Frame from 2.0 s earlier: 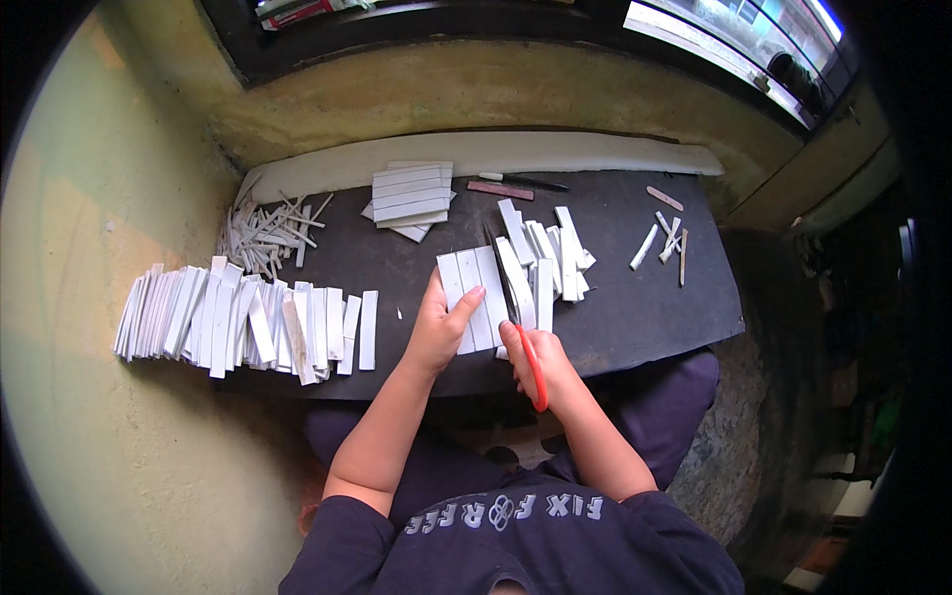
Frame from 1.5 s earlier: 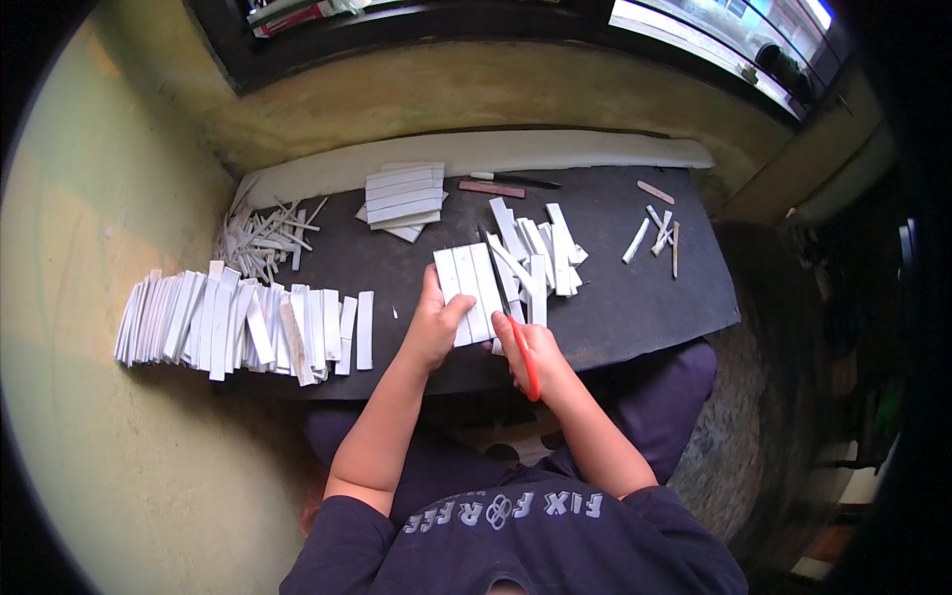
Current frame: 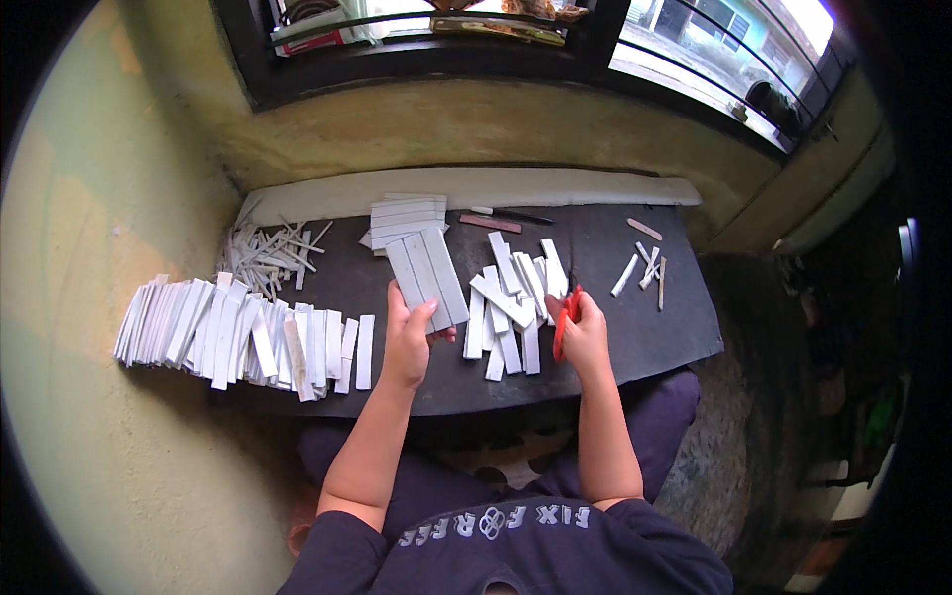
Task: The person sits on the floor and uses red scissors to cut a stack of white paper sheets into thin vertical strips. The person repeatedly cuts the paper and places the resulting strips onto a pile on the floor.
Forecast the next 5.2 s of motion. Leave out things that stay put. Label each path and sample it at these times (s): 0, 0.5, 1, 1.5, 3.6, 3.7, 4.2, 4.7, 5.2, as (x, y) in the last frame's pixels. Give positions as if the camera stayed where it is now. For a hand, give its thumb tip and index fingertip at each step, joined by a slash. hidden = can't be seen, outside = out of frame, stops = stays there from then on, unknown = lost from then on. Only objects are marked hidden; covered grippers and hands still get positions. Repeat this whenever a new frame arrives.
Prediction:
red-handled scissors: (571, 299) (478, 379) (468, 378) (469, 368) (468, 365) (468, 366) (471, 364) (467, 362) (461, 361)
white lined paper sheet: (427, 280) (400, 275) (401, 276) (410, 276) (410, 274) (409, 274) (413, 274) (407, 273) (399, 271)
left hand: (431, 300)/(422, 279) (407, 304)/(388, 278) (406, 305)/(392, 282) (411, 304)/(396, 277) (409, 301)/(400, 275) (409, 301)/(400, 275) (413, 303)/(402, 276) (410, 301)/(399, 275) (403, 299)/(392, 274)
right hand: (547, 304)/(560, 307) (464, 397)/(473, 379) (447, 393)/(453, 378) (449, 382)/(452, 373) (449, 378)/(460, 384) (450, 379)/(459, 384) (454, 380)/(454, 379) (450, 378)/(456, 384) (441, 376)/(464, 383)

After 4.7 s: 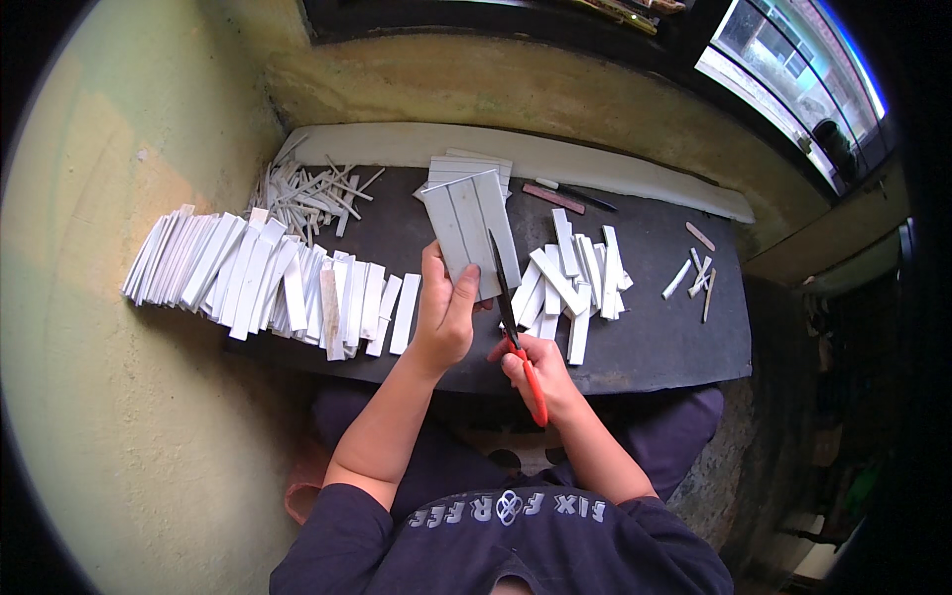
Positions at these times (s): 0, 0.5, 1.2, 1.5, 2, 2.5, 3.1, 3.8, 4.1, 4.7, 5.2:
white lined paper sheet: (472, 237) (462, 234) (454, 233) (434, 249) (475, 272) (479, 274) (468, 272) (487, 286) (498, 295) (490, 289) (488, 285)
left hand: (470, 268)/(461, 238) (463, 265)/(452, 235) (434, 247)/(430, 223) (417, 238)/(410, 215) (469, 263)/(460, 238) (471, 264)/(465, 240) (461, 258)/(459, 235) (473, 262)/(468, 266) (484, 267)/(482, 271) (479, 260)/(477, 264) (478, 254)/(480, 259)
right hand: (496, 357)/(498, 363) (485, 352)/(506, 363) (480, 350)/(506, 361) (476, 362)/(508, 364) (496, 363)/(516, 361) (495, 352)/(514, 361) (485, 348)/(511, 362) (500, 348)/(515, 361) (503, 342)/(513, 359) (496, 336)/(507, 357) (498, 327)/(509, 356)

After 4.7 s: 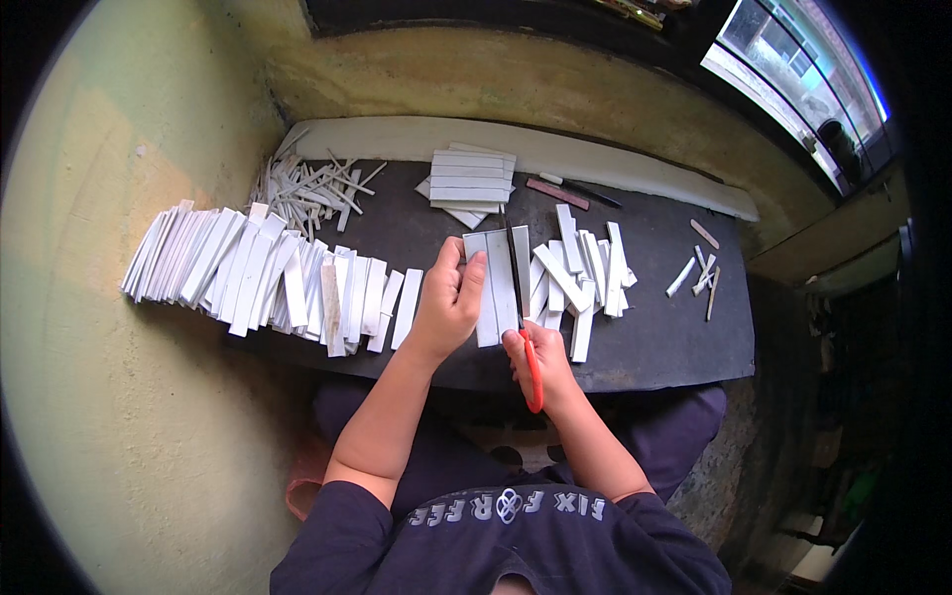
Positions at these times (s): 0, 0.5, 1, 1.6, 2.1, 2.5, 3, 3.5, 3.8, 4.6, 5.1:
red-handled scissors: (524, 330) (523, 322) (559, 311) (506, 364) (502, 361) (500, 360) (503, 355) (503, 357) (501, 355) (494, 347) (491, 344)
white lined paper sheet: (494, 286) (491, 281) (480, 256) (428, 245) (451, 255) (453, 254) (454, 251) (452, 251) (448, 248) (439, 245) (434, 243)
left hand: (483, 256)/(480, 260) (481, 250)/(484, 254) (454, 242)/(460, 233) (409, 247)/(385, 205) (432, 255)/(398, 210) (433, 260)/(406, 217) (438, 254)/(410, 208) (437, 252)/(409, 210) (430, 251)/(403, 210) unknown
right hand: (499, 333)/(510, 354) (501, 324)/(512, 353) (535, 331)/(534, 339) (485, 396)/(507, 378) (483, 393)/(489, 363) (481, 391)/(486, 361) (483, 390)/(486, 363) (478, 391)/(492, 367) (476, 383)/(498, 371) (469, 367)/(507, 369) (465, 363)/(504, 368)

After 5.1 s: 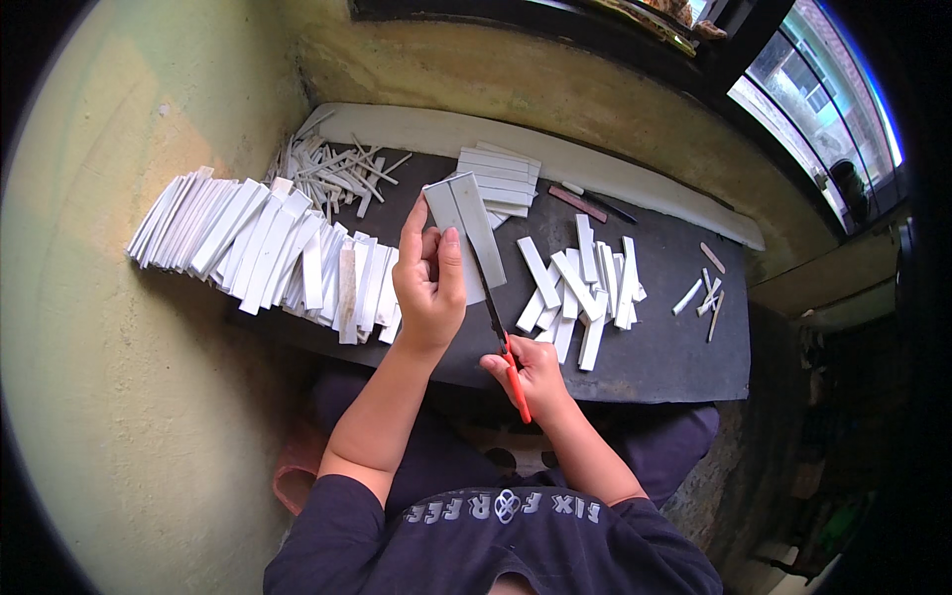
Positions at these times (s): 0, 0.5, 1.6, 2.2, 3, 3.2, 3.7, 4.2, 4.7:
red-handled scissors: (504, 345) (503, 341) (518, 342) (514, 342) (509, 345) (515, 347) (526, 347) stops
white lined paper sheet: (463, 238) (460, 239) (504, 269) (500, 268) (490, 272) (500, 281) (505, 289) stops
left hand: (451, 237)/(431, 196) (439, 232)/(415, 194) (490, 260)/(469, 216) (487, 255)/(465, 213) (470, 243)/(460, 218) (483, 252)/(475, 227) unknown
right hand: (477, 361)/(513, 370) (479, 363)/(514, 369) (496, 363)/(513, 368) (489, 357)/(514, 368) (485, 367)/(512, 367) (491, 367)/(512, 366) (500, 362)/(510, 361) stops

